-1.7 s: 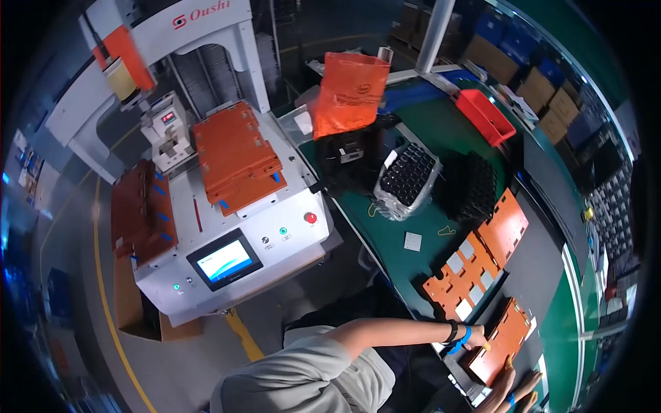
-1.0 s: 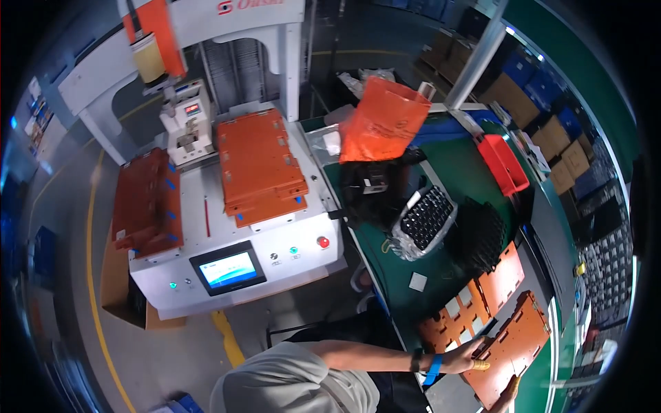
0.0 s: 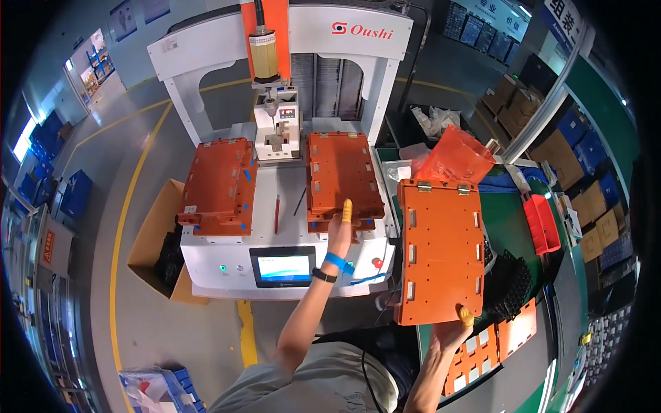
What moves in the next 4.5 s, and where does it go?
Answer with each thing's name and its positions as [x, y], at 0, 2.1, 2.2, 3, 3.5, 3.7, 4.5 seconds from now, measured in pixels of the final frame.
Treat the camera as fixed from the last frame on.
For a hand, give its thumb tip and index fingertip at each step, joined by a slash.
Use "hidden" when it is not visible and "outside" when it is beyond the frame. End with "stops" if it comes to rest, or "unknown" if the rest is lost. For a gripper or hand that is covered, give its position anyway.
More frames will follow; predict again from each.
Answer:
orange hinged fixture: [441, 252] [343, 171] stops
orange hinged fixture: [343, 176] [271, 291] [271, 292] [305, 297] [442, 350] [504, 380] outside
left hand: [347, 205]/[353, 217] [249, 326]/[245, 304] [249, 326]/[245, 304] [262, 321]/[266, 304] [358, 345]/[372, 337] [439, 359]/[451, 353] outside
right hand: [462, 309]/[464, 289] [369, 189]/[358, 189] [368, 192]/[358, 191] [353, 261]/[357, 260] [375, 308]/[385, 297] [435, 373]/[443, 365] outside

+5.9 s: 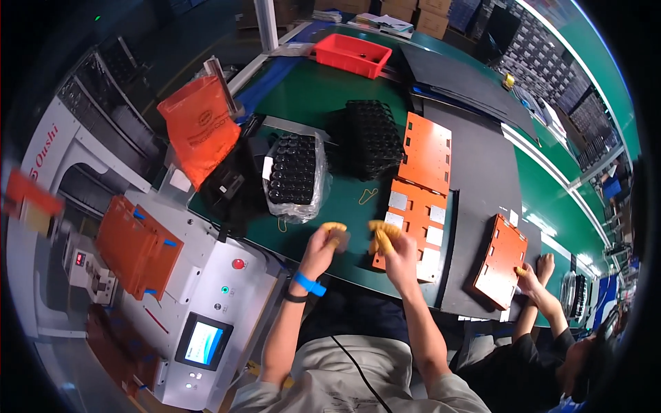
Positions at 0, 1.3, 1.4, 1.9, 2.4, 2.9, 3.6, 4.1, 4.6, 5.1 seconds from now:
square metal plate: [338, 240] [288, 266] [290, 266] [301, 275] [312, 280] [360, 249] [382, 246] [381, 247] [383, 245] hidden
small black round part: hidden [304, 257] [309, 264] [313, 270] [322, 281] [361, 247] hidden hidden hidden hidden
left hand: [337, 239]/[342, 228] [271, 270]/[287, 243] [279, 274]/[283, 242] [305, 289]/[284, 254] [313, 286]/[307, 255] [353, 257]/[347, 239] [380, 242]/[367, 243] [377, 244]/[363, 246] [378, 243]/[363, 249] [380, 269]/[372, 254]
right hand: [377, 233]/[369, 227] [314, 264]/[316, 253] [319, 272]/[318, 261] [324, 280]/[317, 262] [337, 289]/[329, 272] [361, 258]/[366, 242] [423, 285]/[431, 268] [436, 179]/[454, 169] [460, 155]/[456, 158] [440, 255]/[442, 241]

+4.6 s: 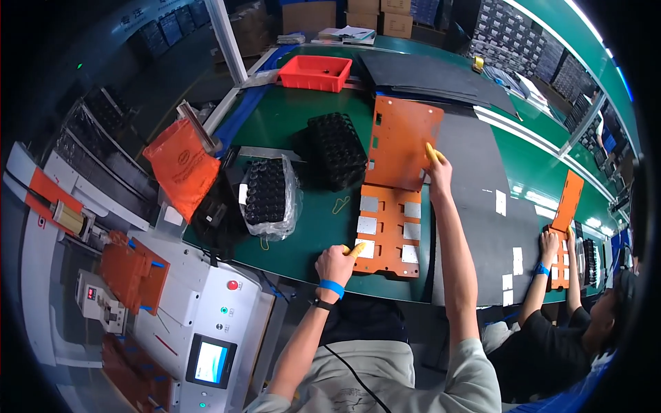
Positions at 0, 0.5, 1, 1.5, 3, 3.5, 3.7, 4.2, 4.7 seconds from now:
orange hinged fixture: [388, 229] [389, 229] [383, 233] [385, 231] [369, 219] [207, 273] [181, 296] [123, 318] [127, 368]
orange hinged fixture: [134, 374] [134, 374] [134, 374] [134, 374] [134, 374] [130, 372] [126, 367] [138, 395] outside
left hand: [359, 248]/[347, 256] [364, 273]/[354, 259] [262, 300]/[248, 295] [287, 312]/[265, 302] [176, 392]/[175, 388] [141, 382]/[153, 384] [134, 373]/[146, 377] outside/[152, 410] outside
right hand: [427, 146]/[425, 150] [424, 249]/[422, 235] [419, 266]/[414, 255] [409, 264]/[422, 246] [423, 251]/[400, 223] [281, 266]/[255, 251] [238, 280]/[216, 266] [148, 317]/[134, 297] [132, 367]/[135, 368]

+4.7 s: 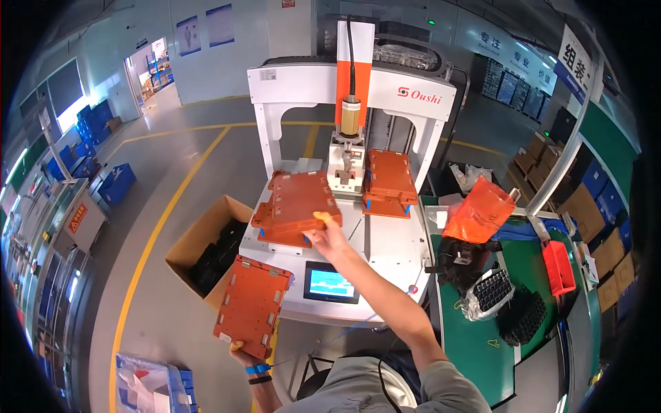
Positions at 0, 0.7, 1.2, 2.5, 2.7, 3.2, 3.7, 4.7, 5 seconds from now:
orange hinged fixture: [301, 202] [287, 202] [287, 198] [288, 198] [288, 198] [288, 198] [288, 198] [288, 198] hidden
orange hinged fixture: [253, 307] [241, 302] [247, 310] [281, 346] [284, 342] [341, 305] [480, 342] [500, 387] [498, 387]
left hand: [239, 342]/[236, 318] [231, 338]/[227, 313] [239, 342]/[233, 316] [257, 368]/[263, 354] [257, 363]/[265, 349] [284, 333]/[294, 323] [437, 345]/[446, 347] [456, 387]/[463, 375] [451, 386]/[460, 374]
right hand: [315, 213]/[310, 214] [287, 211]/[283, 210] [280, 211]/[274, 211] [282, 293]/[278, 282] [282, 292]/[277, 281] [304, 334]/[298, 314] [423, 374]/[452, 351] [453, 409]/[479, 400] [455, 406]/[472, 399]

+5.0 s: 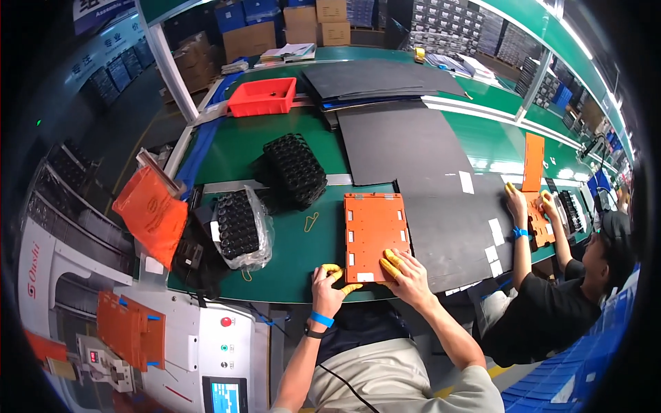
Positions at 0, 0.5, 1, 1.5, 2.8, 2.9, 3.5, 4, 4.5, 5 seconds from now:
orange hinged fixture: [376, 236] [377, 235] [377, 242] [372, 250] stops
metal plate with black ring: hidden hidden hidden [390, 226] [430, 145] [418, 151] stops
metal plate with black ring: hidden hidden hidden [347, 229] [349, 232] [343, 231] [368, 278] [398, 210] [438, 148] [438, 148]
metal plate with black ring: hidden hidden hidden [350, 250] [350, 250] [350, 250] [367, 283] [397, 216] [438, 168] [445, 164]
left hand: [357, 284]/[343, 273] [355, 286]/[340, 275] [353, 286]/[337, 274] [351, 299]/[334, 285] [337, 230]/[331, 231] [336, 230]/[330, 229] [375, 258]/[385, 276] [364, 261]/[373, 271] [333, 284]/[327, 289] [339, 274]/[332, 280]
right hand: [388, 276]/[384, 259] [382, 280]/[381, 261] [391, 248]/[389, 232] [380, 154]/[384, 159] [425, 146]/[426, 148] [416, 153]/[419, 155] [385, 274]/[393, 262] [417, 219]/[412, 212] [442, 152]/[449, 151] [403, 258]/[413, 263]

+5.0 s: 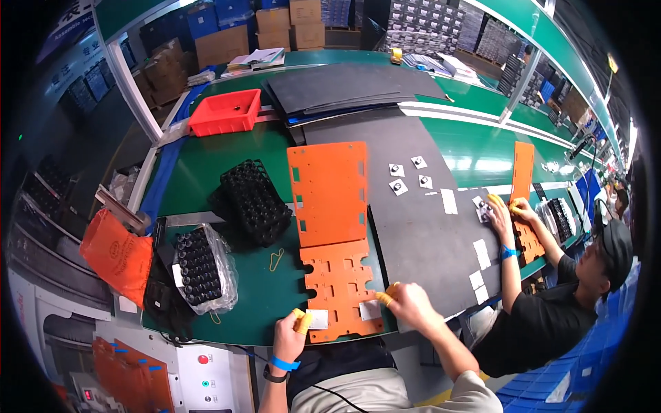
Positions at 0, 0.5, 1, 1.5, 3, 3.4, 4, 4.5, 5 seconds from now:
metal plate with black ring: [370, 310] [403, 233] [376, 189] stops
metal plate with black ring: [317, 319] [326, 325] [330, 313] [360, 318] [377, 168] stops
flat silver plates: [449, 201] [449, 201] [449, 201] [449, 201] [422, 225] [395, 253] [409, 266] [352, 299] [361, 312]
left hand: [310, 316]/[303, 321] [316, 320]/[323, 322] [331, 316]/[326, 327] [356, 318]/[359, 329] [333, 331]/[351, 342] [349, 320]/[367, 332] [335, 301]/[352, 304] [339, 272]/[362, 267] [339, 274]/[357, 268]
right hand: [378, 296]/[390, 299] [399, 230]/[406, 232] [385, 206]/[387, 208] [372, 311]/[371, 301] [407, 246]/[420, 224] [382, 264]/[394, 238] [404, 260]/[398, 245] [359, 304]/[348, 279] [355, 298]/[353, 267]

